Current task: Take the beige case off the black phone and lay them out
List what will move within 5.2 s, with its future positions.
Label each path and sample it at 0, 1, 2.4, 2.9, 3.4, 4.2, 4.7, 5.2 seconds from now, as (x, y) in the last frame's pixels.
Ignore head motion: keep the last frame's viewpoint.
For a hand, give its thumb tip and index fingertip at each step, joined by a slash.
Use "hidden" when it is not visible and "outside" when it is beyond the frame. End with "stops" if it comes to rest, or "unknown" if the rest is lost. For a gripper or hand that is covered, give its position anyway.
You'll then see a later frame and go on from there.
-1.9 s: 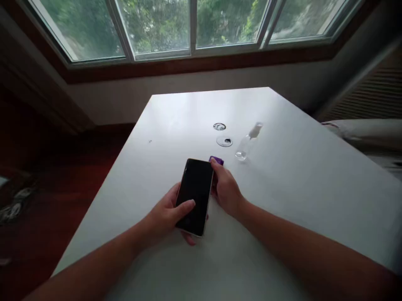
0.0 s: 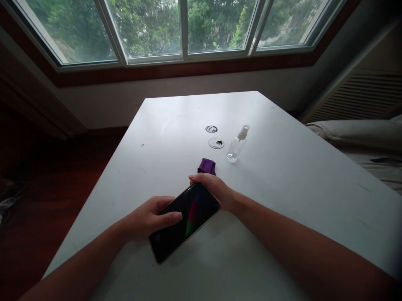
black phone with cream back: (185, 221) (174, 196) (173, 196) (166, 204) (161, 207) (151, 212) (152, 210) (152, 214)
beige phone case: (195, 232) (183, 202) (182, 204) (171, 205) (161, 212) (162, 215) (163, 213) (165, 217)
left hand: (182, 217)/(187, 217) (171, 191)/(177, 189) (170, 189)/(177, 185) (163, 207)/(172, 189) unknown
right hand: (189, 175)/(195, 188) (198, 159)/(200, 184) (193, 162)/(192, 180) (185, 174)/(180, 195) (172, 183)/(166, 214) (171, 189)/(174, 227) (169, 191)/(174, 226) (157, 215)/(166, 250)

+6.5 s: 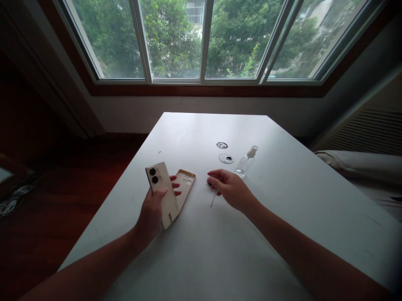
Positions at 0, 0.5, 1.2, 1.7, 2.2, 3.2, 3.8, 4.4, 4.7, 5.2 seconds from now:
black phone with cream back: (163, 194) (178, 207) (213, 166) (200, 183) (203, 183) (208, 184) (211, 186) stops
beige phone case: (182, 191) (192, 179) (182, 184) (177, 179) stops
clear spray bottle: (246, 163) (246, 163) (246, 163) (246, 163) (246, 163) (246, 163) (246, 163) (248, 164) (257, 164) (229, 202)
small clear bottle cap: (254, 150) (254, 150) (254, 150) (254, 150) (254, 150) (254, 150) (254, 150) (256, 148) (263, 150) (213, 197)
left hand: (167, 185)/(172, 177) (176, 188)/(188, 183) (190, 206)/(194, 193) (188, 202)/(191, 186) (189, 203)/(190, 185) (189, 202)/(190, 185) (186, 203)/(188, 186) (192, 201)/(193, 185) (198, 203)/(198, 187) (200, 201)/(203, 187)
right hand: (208, 179)/(206, 177) (185, 221)/(178, 208) (225, 165)/(206, 164) (201, 182)/(197, 177) unknown

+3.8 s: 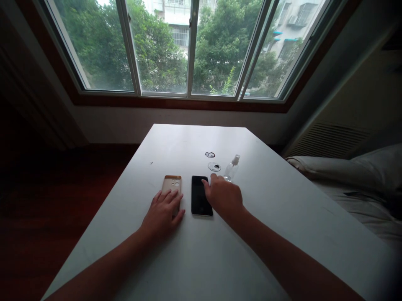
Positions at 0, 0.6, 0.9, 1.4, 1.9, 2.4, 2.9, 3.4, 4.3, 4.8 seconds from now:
clear spray bottle: (231, 170) (233, 172) (239, 171) (220, 204) (217, 208) (216, 210) (216, 211) (216, 213) (215, 226) (219, 223)
small clear bottle cap: (236, 159) (238, 158) (243, 160) (207, 200) (206, 205) (206, 206) (202, 208) (204, 208) (207, 224) (208, 220)
left hand: (183, 210)/(184, 194) (188, 207)/(188, 193) (193, 209)/(192, 195) (196, 206)/(198, 193) (196, 211)/(202, 205) (197, 213)/(202, 207) (198, 214)/(196, 210) (201, 214)/(199, 210) (204, 235)/(199, 233) (204, 222)/(197, 233)
right hand: (205, 182)/(212, 183) (232, 175)/(241, 170) (233, 176)/(242, 165) (222, 213)/(218, 198) (211, 223)/(210, 204) (212, 221)/(210, 206) (211, 223)/(208, 207) (211, 224)/(207, 209) (212, 236)/(205, 223) (214, 230)/(210, 218)

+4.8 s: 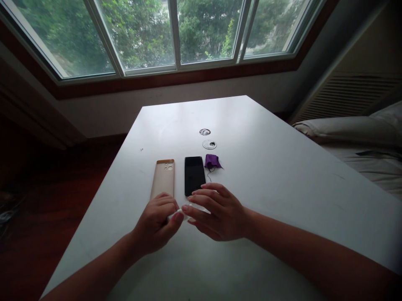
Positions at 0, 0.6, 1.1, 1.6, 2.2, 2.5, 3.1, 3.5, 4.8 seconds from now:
clear spray bottle: (193, 216) (207, 188) (219, 188) (225, 177) (231, 166) stops
small clear bottle cap: (173, 216) (166, 203) (172, 207) (173, 209) hidden hidden hidden hidden hidden
left hand: (180, 213)/(172, 226) (173, 205)/(176, 200) (177, 211)/(182, 204) (179, 213)/(181, 208) (184, 220)/(185, 216) (184, 219)/(185, 215) (184, 219)/(186, 214) (186, 219)/(187, 215) (189, 220)/(190, 216)
right hand: (195, 219)/(187, 207) (204, 196)/(202, 180) (216, 186)/(225, 158) unknown

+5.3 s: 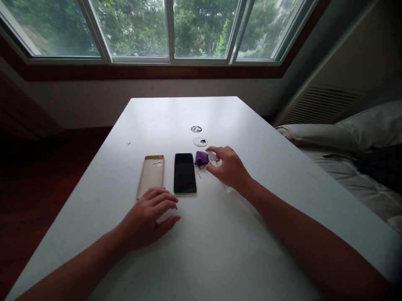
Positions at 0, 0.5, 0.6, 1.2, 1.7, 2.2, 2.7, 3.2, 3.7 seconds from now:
clear spray bottle: (217, 163) (217, 163) (217, 164) (216, 164) (215, 164) (217, 164) (216, 164) (207, 172) (184, 203)
left hand: (175, 216)/(177, 212) (175, 216)/(177, 212) (175, 216)/(177, 212) (175, 216)/(177, 212) (174, 216)/(175, 212) (174, 216)/(176, 212) (174, 216)/(176, 212) (166, 205)/(165, 204) (173, 215)/(171, 209)
right hand: (209, 163)/(206, 150) (208, 163)/(206, 149) (208, 163)/(206, 149) (208, 165)/(204, 151) (207, 164)/(204, 152) (208, 164)/(206, 149) (208, 164)/(205, 150) (199, 173)/(199, 155) (183, 212)/(169, 199)

